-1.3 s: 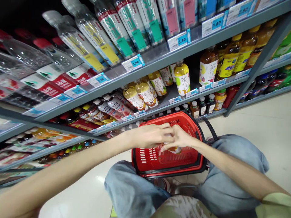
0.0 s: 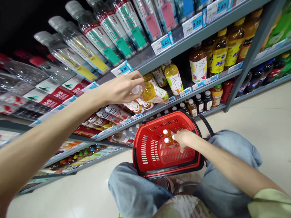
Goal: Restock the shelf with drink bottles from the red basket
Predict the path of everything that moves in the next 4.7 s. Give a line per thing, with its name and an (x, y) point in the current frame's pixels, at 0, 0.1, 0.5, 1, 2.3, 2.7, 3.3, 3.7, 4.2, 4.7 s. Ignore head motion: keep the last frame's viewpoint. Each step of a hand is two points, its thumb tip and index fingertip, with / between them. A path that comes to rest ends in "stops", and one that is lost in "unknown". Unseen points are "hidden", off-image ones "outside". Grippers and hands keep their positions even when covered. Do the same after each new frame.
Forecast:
yellow tea bottle with white and green label: (170, 142) (170, 142) (170, 142) (170, 142) (170, 142) (170, 142) (170, 142) (170, 142) (172, 143) (165, 150)
left hand: (142, 95)/(143, 91) (142, 93)/(143, 89) (143, 93)/(146, 91) (144, 89)/(152, 84) (163, 167)/(161, 168) (163, 163)/(162, 165) (162, 156)/(164, 158) (163, 146)/(166, 140) (170, 147)/(173, 140) (162, 152)/(164, 145)

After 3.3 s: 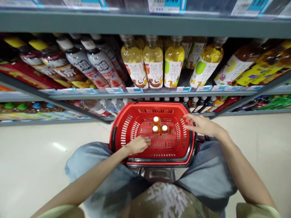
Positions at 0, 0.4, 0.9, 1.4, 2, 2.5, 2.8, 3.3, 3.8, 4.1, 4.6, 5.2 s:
yellow tea bottle with white and green label: (156, 130) (156, 130) (157, 134) (148, 138) (151, 131) (163, 125) (169, 127) (178, 125) (177, 123) (178, 124) (174, 127) (174, 130)
left hand: (147, 146)/(148, 148) (150, 135)/(155, 130) (155, 138)/(160, 132) (147, 141)/(151, 135) (146, 132)/(151, 127) (166, 121)/(170, 115) (174, 115)/(173, 103) (182, 152)/(170, 131) (180, 148)/(166, 130) (182, 146)/(168, 131) (160, 142)/(173, 145) (161, 145)/(176, 148)
right hand: (185, 127)/(183, 118) (183, 138)/(181, 127) (180, 135)/(179, 125) (176, 133)/(176, 125) (172, 144)/(165, 124) (162, 139)/(164, 118) (170, 125)/(173, 114) (193, 110)/(183, 117) (198, 107)/(184, 113) (202, 107)/(189, 111) (193, 109)/(188, 109) (186, 112)/(182, 112)

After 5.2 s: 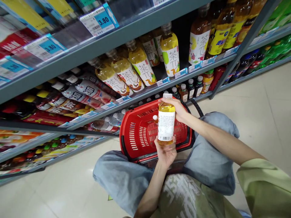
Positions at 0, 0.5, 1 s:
left hand: (159, 136)/(173, 134) (163, 138)/(159, 130) (163, 137)/(155, 126)
right hand: (161, 99)/(161, 101) (167, 94)/(166, 96) (168, 96)/(171, 99)

